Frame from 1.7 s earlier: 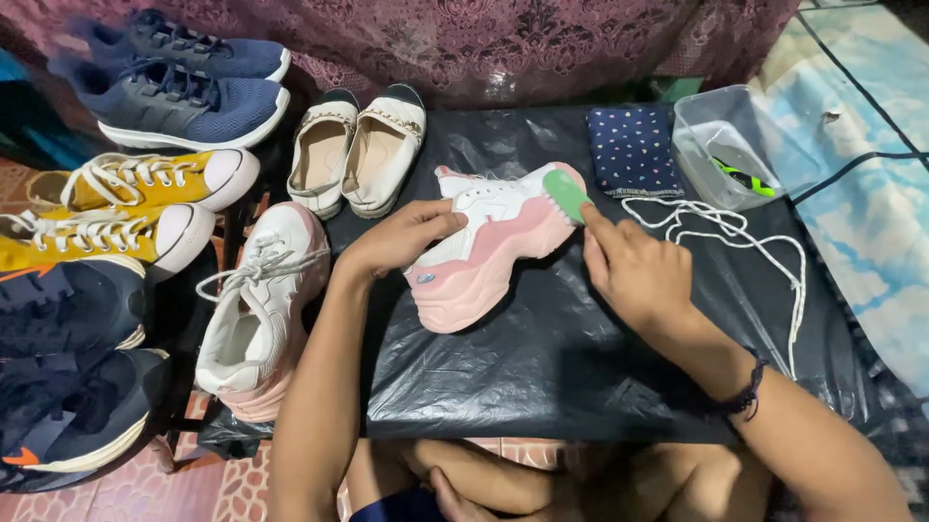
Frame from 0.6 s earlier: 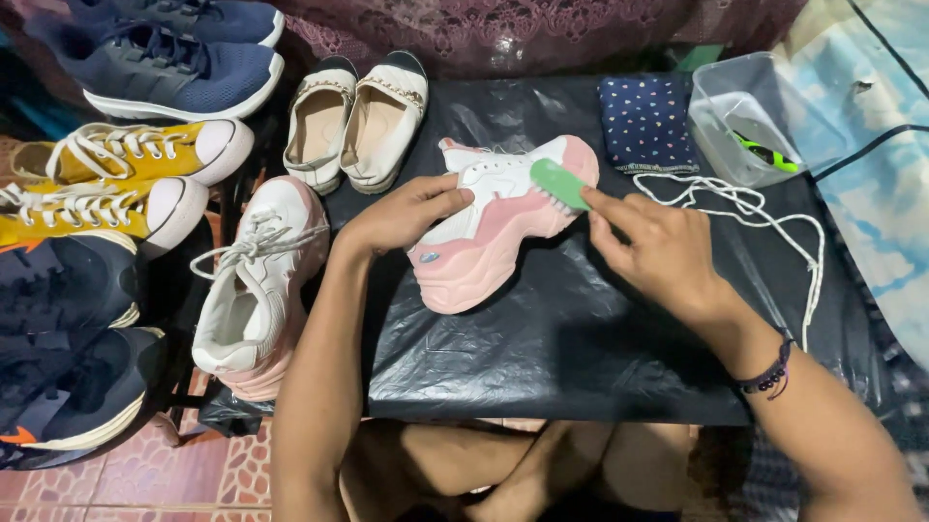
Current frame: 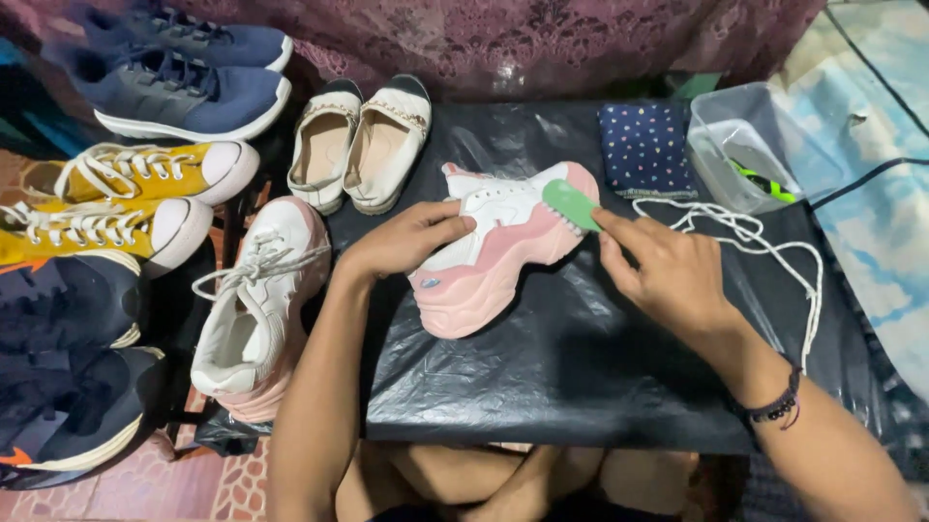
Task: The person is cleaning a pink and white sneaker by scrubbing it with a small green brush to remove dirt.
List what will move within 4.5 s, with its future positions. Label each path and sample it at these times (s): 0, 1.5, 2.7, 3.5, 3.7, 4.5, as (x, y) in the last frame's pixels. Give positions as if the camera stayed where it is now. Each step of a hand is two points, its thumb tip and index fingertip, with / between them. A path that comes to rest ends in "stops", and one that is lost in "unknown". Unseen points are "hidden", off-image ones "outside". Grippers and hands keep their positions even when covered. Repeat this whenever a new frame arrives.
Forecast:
small green scrub brush: (582, 212) (525, 272) (582, 218) (578, 219) (549, 246) (529, 246)
right hand: (603, 238)/(592, 218) (561, 289)/(525, 271) (600, 255)/(586, 230) (596, 255)/(577, 229) (562, 269)/(552, 256) (545, 266)/(516, 233)

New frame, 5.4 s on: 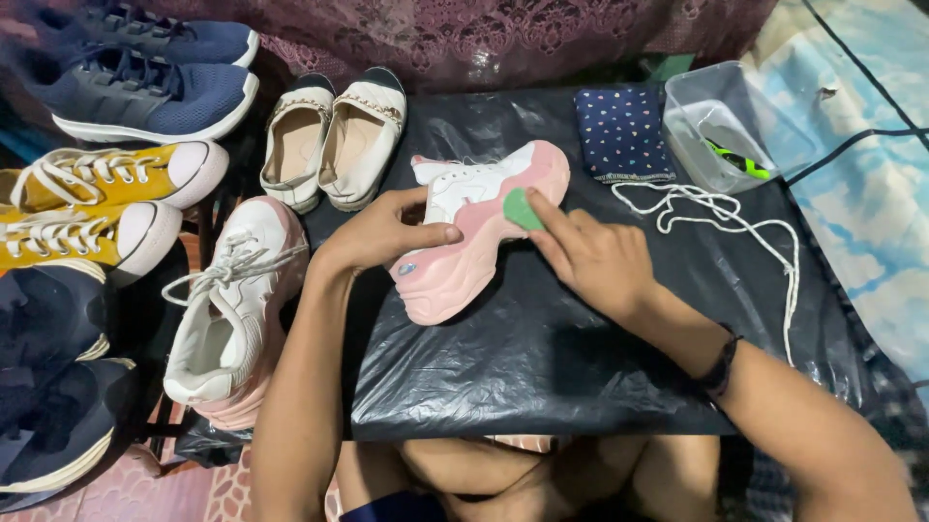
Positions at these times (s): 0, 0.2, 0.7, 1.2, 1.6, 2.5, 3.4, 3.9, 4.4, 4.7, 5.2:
small green scrub brush: (527, 213) (525, 219) (502, 255) (510, 240) (542, 200) (524, 220) (571, 162) (579, 162) (555, 186) (547, 206) (562, 195)
left hand: (469, 234)/(465, 204) (467, 240)/(458, 228) (461, 197)/(433, 220) (458, 200)/(434, 243) (460, 200)/(429, 250) (452, 197)/(422, 248) (455, 199)/(422, 248) (455, 201)/(423, 245) (456, 204)/(424, 245) (459, 208)/(428, 249) (458, 214)/(422, 252)
right hand: (536, 238)/(524, 196) (533, 245)/(523, 201) (512, 278)/(500, 237) (525, 265)/(513, 225) (553, 229)/(544, 191) (539, 246)/(530, 210) (583, 184)/(575, 156) (596, 179)/(581, 154) (565, 211)/(558, 182) (557, 231)/(547, 209) (579, 207)/(567, 194)

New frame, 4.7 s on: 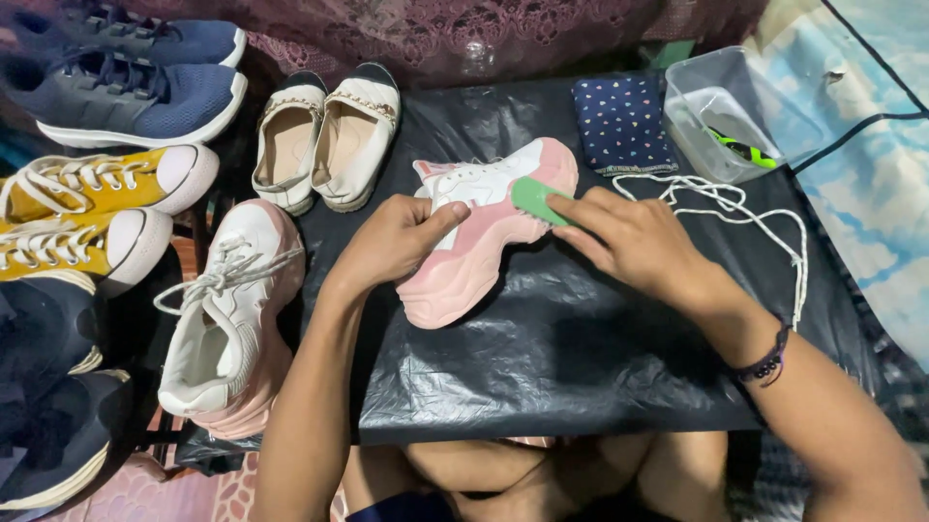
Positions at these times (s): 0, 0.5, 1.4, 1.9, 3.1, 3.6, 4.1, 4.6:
small green scrub brush: (547, 204) (563, 192) (570, 202) (557, 224) (518, 235) (549, 206) (550, 208) (527, 243)
right hand: (559, 230)/(548, 207) (581, 204)/(568, 191) (586, 211)/(569, 195) (577, 229)/(560, 215) (535, 256)/(523, 232) (560, 233)/(563, 208) (570, 236)/(557, 212) (542, 266)/(539, 244)

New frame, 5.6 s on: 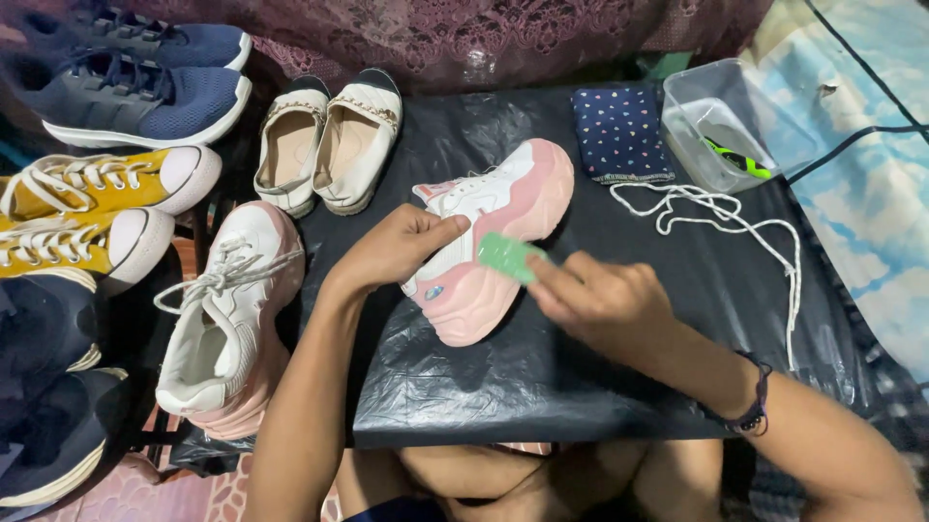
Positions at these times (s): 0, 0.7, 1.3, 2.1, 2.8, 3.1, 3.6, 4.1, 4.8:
small green scrub brush: (520, 262) (500, 320) (534, 257) (508, 275) (519, 275) (509, 292) (512, 293) (478, 345) (501, 304)
left hand: (460, 221)/(430, 260) (463, 221)/(431, 261) (458, 217)/(424, 261) (465, 219)/(432, 266) (462, 216)/(432, 264) (459, 219)/(432, 265) (454, 218)/(427, 262) (463, 219)/(416, 244) (452, 217)/(424, 262)
right hand: (539, 286)/(523, 261) (523, 341)/(503, 315) (548, 277)/(543, 254) (530, 303)/(528, 287) (543, 298)/(526, 273) (536, 315)/(524, 295) (543, 323)/(521, 296) (511, 364)/(491, 350) (535, 339)/(507, 315)

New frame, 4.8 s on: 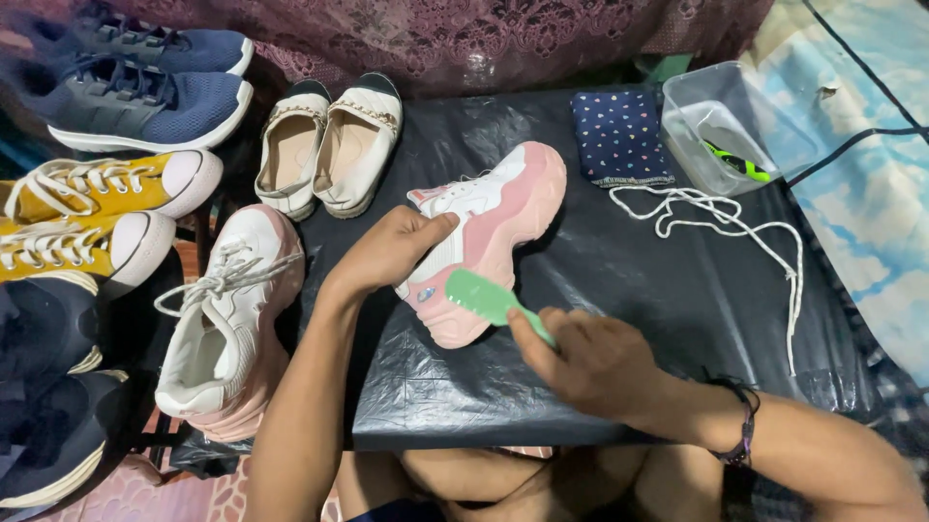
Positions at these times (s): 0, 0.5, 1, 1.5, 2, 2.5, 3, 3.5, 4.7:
small green scrub brush: (498, 306) (490, 317) (491, 314) (490, 307) (511, 281) (519, 263) (552, 223) (577, 197) (578, 216)
right hand: (531, 341)/(504, 317) (534, 345)/(507, 328) (540, 336)/(513, 325) (533, 331)/(499, 315) (545, 315)/(517, 294) (555, 285)/(535, 272) (583, 236)/(559, 222) (610, 215)/(577, 186) (606, 226)/(574, 202)

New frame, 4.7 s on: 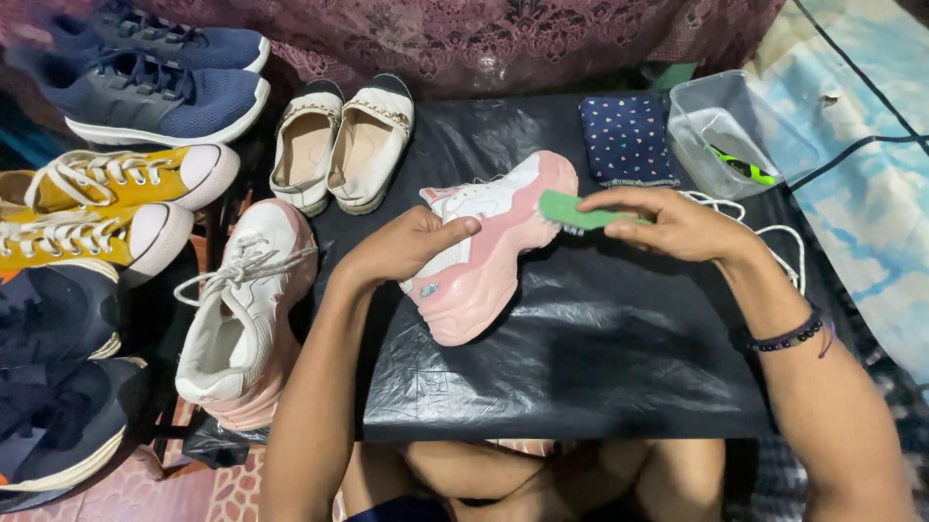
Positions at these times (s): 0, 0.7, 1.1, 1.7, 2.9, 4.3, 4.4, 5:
small green scrub brush: (585, 216) (598, 186) (585, 225) (585, 228) (598, 172) (650, 129) (701, 97) (749, 142)
left hand: (471, 220)/(429, 263) (475, 222)/(430, 264) (475, 220)/(429, 264) (474, 222)/(430, 264) (474, 222)/(428, 264) (479, 222)/(417, 237) stops
right hand: (611, 226)/(581, 202) (624, 206)/(597, 165) (608, 235)/(576, 200) (622, 214)/(595, 180) (625, 190)/(604, 158) (672, 156)/(664, 137) (720, 141)/(728, 109) (798, 152)/(785, 137)

